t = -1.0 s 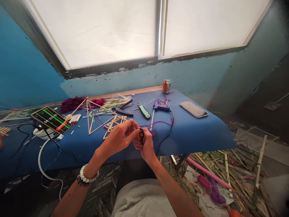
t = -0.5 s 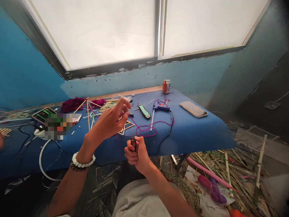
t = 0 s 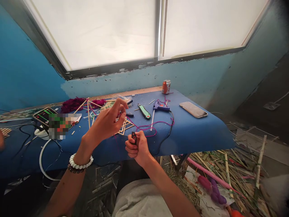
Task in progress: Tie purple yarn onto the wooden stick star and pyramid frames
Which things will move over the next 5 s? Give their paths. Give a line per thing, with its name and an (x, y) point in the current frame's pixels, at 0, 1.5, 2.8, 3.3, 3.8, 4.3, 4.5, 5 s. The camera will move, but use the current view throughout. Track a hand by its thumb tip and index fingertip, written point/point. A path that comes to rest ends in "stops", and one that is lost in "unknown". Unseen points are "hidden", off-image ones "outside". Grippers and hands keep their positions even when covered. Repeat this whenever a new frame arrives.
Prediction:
small black lighter: (134, 138) (134, 135) (161, 123) (170, 119) (122, 106) hidden hidden hidden
long purple yarn strand: (145, 127) (147, 127) (142, 131) (143, 131) (139, 130) (134, 129) (132, 131) (129, 134)
left hand: (125, 114)/(126, 110) (122, 116)/(123, 110) (107, 118)/(106, 113) (88, 123)/(86, 117) (95, 130)/(94, 126) (94, 133)/(94, 133) (94, 134)/(95, 134) (99, 133)/(98, 132)
right hand: (134, 134)/(135, 142) (133, 128)/(134, 138) (157, 123)/(155, 121) (169, 119)/(167, 116) (126, 106)/(125, 105) (94, 103)/(96, 102) (87, 103)/(90, 102) (114, 118)/(112, 122)

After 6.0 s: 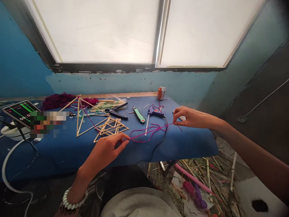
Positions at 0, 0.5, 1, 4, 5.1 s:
long purple yarn strand: (147, 131) (145, 133) (132, 139) stops
left hand: (128, 142)/(129, 141) (136, 136)/(139, 135) (101, 136)/(96, 135) (81, 130)/(76, 128) (98, 133)/(98, 138)
right hand: (174, 124)/(175, 126) (160, 131)/(154, 132) (143, 127)/(140, 129) (98, 174)/(82, 185) (115, 122)/(118, 121)

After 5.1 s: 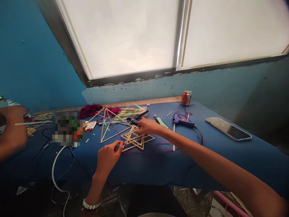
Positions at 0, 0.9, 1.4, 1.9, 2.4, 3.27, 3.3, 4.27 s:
long purple yarn strand: (156, 151) (156, 151) (156, 150) (163, 147) (163, 142) (143, 122) (142, 131) (153, 143)
wooden stick star frame: (136, 138) (147, 113) (147, 119) stops
left hand: (122, 143)/(122, 148) (123, 145)/(123, 148) (122, 144)/(122, 147) (128, 147)/(123, 135) (121, 144)/(119, 144) (122, 163)/(117, 170) (120, 163)/(114, 171) (126, 163)/(125, 170)
right hand: (137, 131)/(140, 131) (152, 109)/(154, 108) (150, 112)/(151, 112) (127, 166)/(123, 156) (162, 116)/(162, 120) (163, 87)/(156, 89) (160, 92)/(153, 93) (187, 135)/(186, 135)

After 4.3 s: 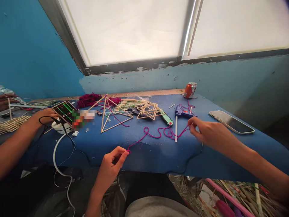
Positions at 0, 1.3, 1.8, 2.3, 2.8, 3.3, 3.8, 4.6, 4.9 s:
long purple yarn strand: (156, 133) (201, 120) (217, 112) (147, 133) (146, 133) (142, 132) (141, 127) (144, 129) (145, 129)
left hand: (128, 152)/(127, 158) (164, 128)/(163, 127) (181, 140)/(173, 140) (170, 126)/(168, 127) (137, 118)/(136, 121) (126, 114)/(126, 114) (126, 104)/(124, 109) (133, 123)/(133, 123) (133, 120)/(133, 122)
right hand: (191, 126)/(190, 126) (275, 42)/outside unknown

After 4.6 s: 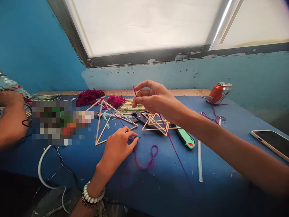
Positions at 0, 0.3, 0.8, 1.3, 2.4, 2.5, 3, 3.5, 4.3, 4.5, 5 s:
long purple yarn strand: (152, 157) (153, 157) (142, 146) (133, 137) (127, 132) (127, 131) (125, 133) (126, 133) (127, 134) (126, 134) (124, 134)
left hand: (137, 138)/(137, 137) (137, 135)/(136, 137) (103, 112)/(103, 116) (99, 107)/(100, 111) (95, 100)/(95, 96) (97, 101)/(95, 97) (99, 104)/(100, 98) stops
right hand: (137, 102)/(136, 92) (137, 104)/(137, 94) (117, 105)/(118, 108) (107, 102)/(110, 106) (107, 97)/(108, 101) (104, 99)/(106, 102) (103, 99)/(106, 103) (105, 100)/(108, 104) (100, 97)/(105, 97) (100, 92)/(106, 91) (105, 100)/(107, 104)

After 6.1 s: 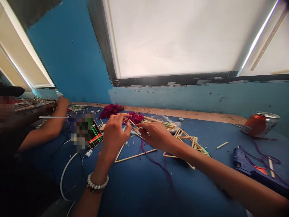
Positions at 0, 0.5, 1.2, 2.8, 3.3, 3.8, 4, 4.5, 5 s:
long purple yarn strand: (158, 165) (163, 172) (170, 109) (164, 177) (160, 166) (160, 169) (160, 166) (168, 118) (205, 168)
left hand: (128, 123)/(131, 118) (129, 123)/(130, 119) (131, 124)/(131, 118) (132, 125)/(132, 119) (131, 123)/(132, 118) (132, 123)/(132, 118) (131, 124)/(132, 118) (127, 126)/(127, 120) (204, 165)/(206, 167)
right hand: (142, 129)/(137, 128) (148, 128)/(148, 134) (216, 104)/(210, 107) unknown

